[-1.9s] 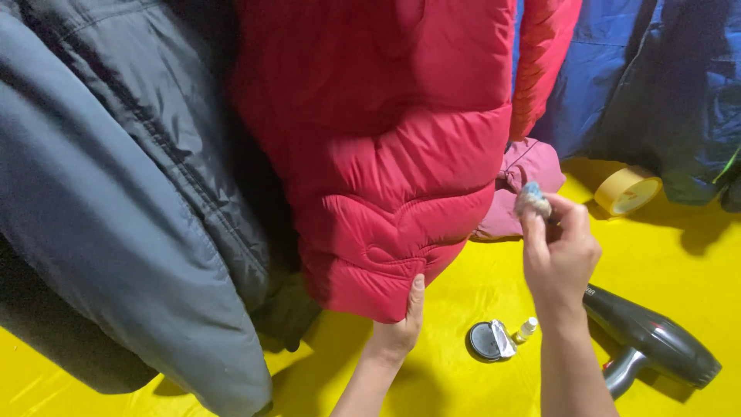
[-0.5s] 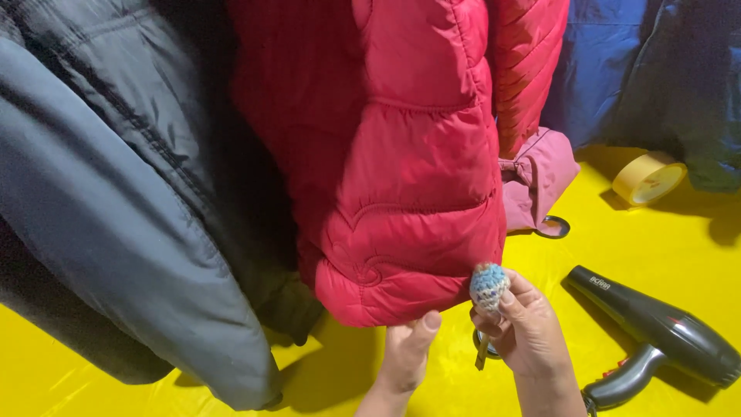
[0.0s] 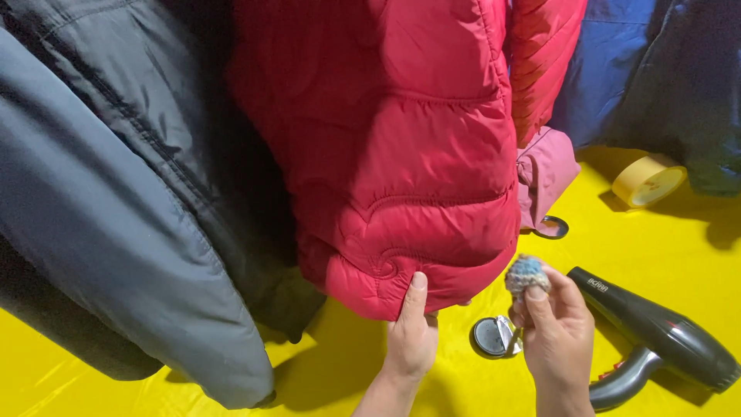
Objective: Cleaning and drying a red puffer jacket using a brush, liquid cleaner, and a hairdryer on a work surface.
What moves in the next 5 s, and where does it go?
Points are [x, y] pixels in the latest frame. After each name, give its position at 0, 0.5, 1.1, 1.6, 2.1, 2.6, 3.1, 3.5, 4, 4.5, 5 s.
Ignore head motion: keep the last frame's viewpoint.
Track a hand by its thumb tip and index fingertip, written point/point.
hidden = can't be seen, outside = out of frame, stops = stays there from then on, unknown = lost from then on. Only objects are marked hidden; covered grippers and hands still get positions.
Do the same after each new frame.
red puffer jacket: [391, 145] [386, 145] [385, 149] [385, 162] [388, 154] [399, 123] [384, 104] [376, 84] [385, 95] [372, 97] [365, 101]
brush with blue knitted head and wooden handle: [524, 292] [557, 258] [558, 234] [504, 304] [519, 301] [545, 263] [512, 245] [543, 238] [401, 173] [402, 112] [516, 126]
left hand: [419, 276]/[410, 247] [424, 276]/[414, 250] [422, 276]/[416, 252] [375, 286]/[386, 256] [390, 282]/[389, 251] [354, 244]/[347, 221] [320, 247]/[339, 203] [366, 228]/[354, 212] [390, 244]/[387, 228] [377, 233]/[369, 217] [354, 238]/[347, 216]
right hand: [530, 288]/[532, 265] [550, 258]/[561, 247] [549, 228]/[559, 223] [522, 287]/[503, 276] [541, 283]/[518, 276] [556, 241]/[551, 239] [520, 216]/[505, 211] [553, 215]/[547, 205] [410, 175]/[412, 157] [405, 119]/[412, 105] [499, 143]/[513, 128]

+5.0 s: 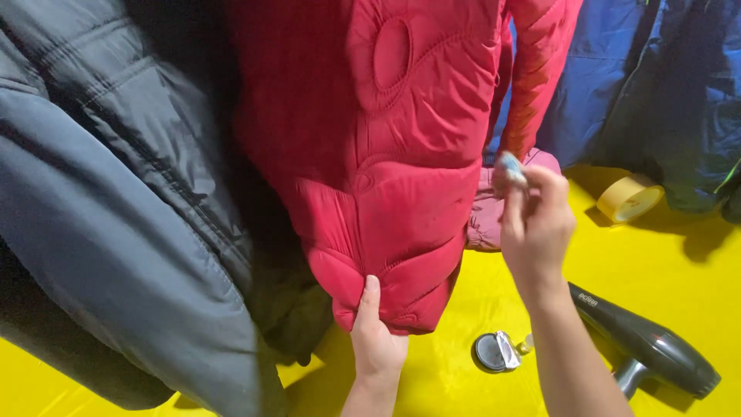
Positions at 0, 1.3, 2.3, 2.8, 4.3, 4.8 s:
red puffer jacket: [376, 151] [386, 156] [389, 158] [394, 176] [387, 162] [386, 153]
brush with blue knitted head and wooden handle: [515, 178] [452, 230] [453, 232] [517, 339] [422, 271] [394, 240]
left hand: [370, 278]/[361, 254] [387, 271]/[390, 249] [377, 272]/[379, 252] [376, 276]/[366, 256] [390, 290]/[390, 273] [399, 287]/[398, 268]
right hand: [499, 191]/[512, 180] [459, 228]/[459, 217] [467, 241]/[463, 224] [512, 341]/[518, 333] [430, 278]/[434, 264] [405, 247]/[407, 227]

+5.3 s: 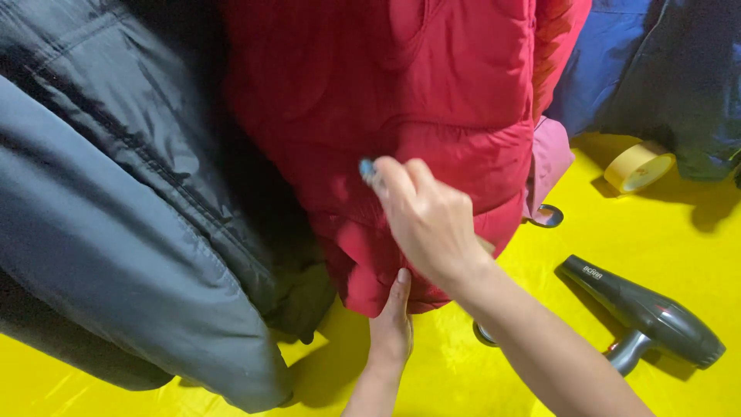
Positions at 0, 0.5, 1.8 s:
red puffer jacket: [388, 127] [385, 123] [374, 145]
brush with blue knitted head and wooden handle: [373, 178] [441, 207] [521, 224]
left hand: [404, 270]/[398, 244] [399, 276]/[390, 247] [374, 284]/[366, 250]
right hand: [385, 182]/[383, 163] [454, 208]/[459, 192] [513, 228]/[519, 217]

